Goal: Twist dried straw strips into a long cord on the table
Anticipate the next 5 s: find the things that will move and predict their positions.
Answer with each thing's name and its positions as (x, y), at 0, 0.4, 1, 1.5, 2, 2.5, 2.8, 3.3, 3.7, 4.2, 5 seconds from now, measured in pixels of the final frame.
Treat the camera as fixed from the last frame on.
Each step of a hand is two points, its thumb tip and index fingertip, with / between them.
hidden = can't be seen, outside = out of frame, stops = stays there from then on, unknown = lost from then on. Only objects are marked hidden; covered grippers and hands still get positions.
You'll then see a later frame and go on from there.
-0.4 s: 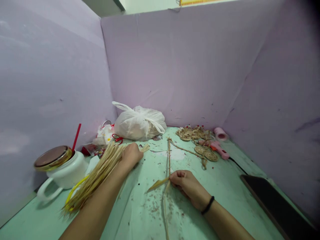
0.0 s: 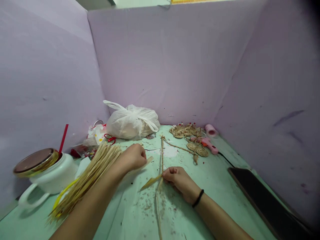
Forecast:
dried straw strip: (134, 173) (139, 188) (139, 188) (138, 192) (138, 192) (141, 213) (160, 215) (175, 214) (185, 212) (184, 213) hidden
left hand: (143, 161)/(144, 163) (153, 179)/(156, 180) (158, 177)/(156, 176) (162, 174)/(156, 178) (161, 178)/(160, 179) (162, 178)/(164, 181) (163, 177)/(161, 178) (166, 177)/(163, 179) (165, 177)/(163, 179) (163, 179)/(161, 178) (166, 178)/(162, 176)
right hand: (163, 176)/(165, 180) (164, 177)/(165, 180) (164, 177)/(165, 179) (164, 178)/(165, 179) (165, 179)/(164, 179) (165, 177)/(164, 177) (164, 176)/(165, 177) (165, 175)/(167, 178) (165, 177)/(168, 180) (166, 179)/(167, 181) (169, 183)/(165, 187)

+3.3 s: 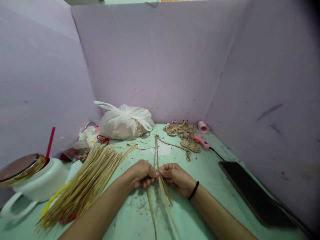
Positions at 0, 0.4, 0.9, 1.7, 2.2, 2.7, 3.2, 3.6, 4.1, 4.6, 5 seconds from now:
dried straw strip: (168, 211) (177, 208) (176, 209) hidden hidden hidden hidden hidden hidden hidden hidden
left hand: (159, 175)/(156, 177) (158, 175)/(157, 177) (156, 177)/(154, 177) (159, 176)/(154, 174) (158, 175)/(155, 175) (153, 177)/(153, 179) unknown
right hand: (158, 173)/(160, 176) (158, 175)/(161, 178) (160, 177)/(161, 179) (162, 181)/(159, 185) (161, 167)/(161, 172) (158, 176)/(159, 180) (158, 177)/(160, 178) (156, 175)/(159, 179) (161, 178)/(162, 183) (158, 172)/(162, 182) (156, 177)/(159, 182)

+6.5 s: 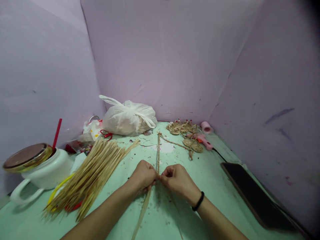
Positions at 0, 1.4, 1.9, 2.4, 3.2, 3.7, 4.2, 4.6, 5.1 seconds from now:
dried straw strip: hidden hidden (129, 152) (128, 149) (177, 186) (184, 200) (184, 202) stops
left hand: (158, 178)/(156, 180) (156, 181)/(156, 181) (156, 185)/(155, 179) (152, 185)/(153, 180) (157, 179)/(156, 180) (159, 177)/(158, 179) (157, 177)/(157, 179) (157, 179)/(159, 180) (154, 177)/(157, 181)
right hand: (161, 178)/(161, 183) (156, 149)/(157, 153) (133, 143)/(135, 143) (135, 132)/(135, 134) (161, 179)/(163, 179) (163, 180)/(165, 180) (162, 177)/(162, 180) (164, 179)/(165, 182) (160, 178)/(161, 178)

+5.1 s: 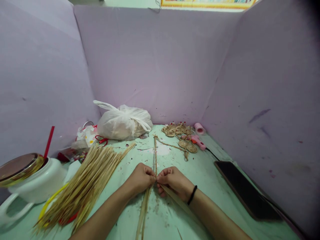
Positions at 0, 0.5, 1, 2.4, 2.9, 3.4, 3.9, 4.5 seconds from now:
dried straw strip: (180, 203) (181, 208) (186, 211) hidden hidden hidden hidden hidden
left hand: (152, 181)/(154, 184) (152, 186)/(152, 191) (154, 173)/(153, 180) (157, 182)/(151, 186) (155, 184)/(151, 185) (153, 184)/(152, 185) (156, 183)/(154, 184) (152, 184)/(152, 188)
right hand: (158, 181)/(159, 181) (157, 181)/(159, 182) (158, 181)/(158, 181) (165, 186)/(160, 185) (171, 188)/(155, 187) (168, 185)/(158, 185) (158, 183)/(159, 182) (157, 179)/(161, 185)

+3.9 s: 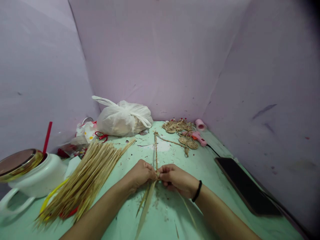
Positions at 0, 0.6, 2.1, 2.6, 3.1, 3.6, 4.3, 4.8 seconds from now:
left hand: (156, 178)/(154, 180) (152, 180)/(152, 183) (162, 176)/(160, 179) (163, 177)/(160, 179) (165, 177)/(159, 180) (159, 177)/(158, 179) (158, 179)/(158, 181) (159, 176)/(158, 178)
right hand: (158, 179)/(159, 178) (157, 175)/(161, 181) (159, 176)/(160, 179) (160, 176)/(161, 179) (161, 179)/(158, 180) (162, 176)/(162, 180) (162, 185)/(160, 194) (161, 181)/(161, 183)

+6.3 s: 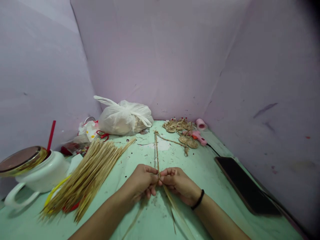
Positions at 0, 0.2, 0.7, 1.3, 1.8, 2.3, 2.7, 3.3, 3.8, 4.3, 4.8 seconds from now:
left hand: (159, 178)/(161, 177) (160, 181)/(160, 185) (157, 181)/(156, 184) (157, 181)/(157, 181) (153, 181)/(154, 185) (159, 184)/(158, 191) (159, 180)/(158, 185) (157, 184)/(154, 184) (159, 181)/(157, 182) (157, 183)/(156, 184) (155, 185)/(156, 187)
right hand: (161, 181)/(160, 177) (161, 182)/(160, 180) (161, 188)/(159, 194) (158, 178)/(161, 180) (160, 178)/(162, 180) (157, 179)/(160, 181) (158, 181)/(160, 181) (161, 190)/(158, 197) (163, 169)/(164, 174) (157, 167)/(160, 175) (156, 181)/(159, 183)

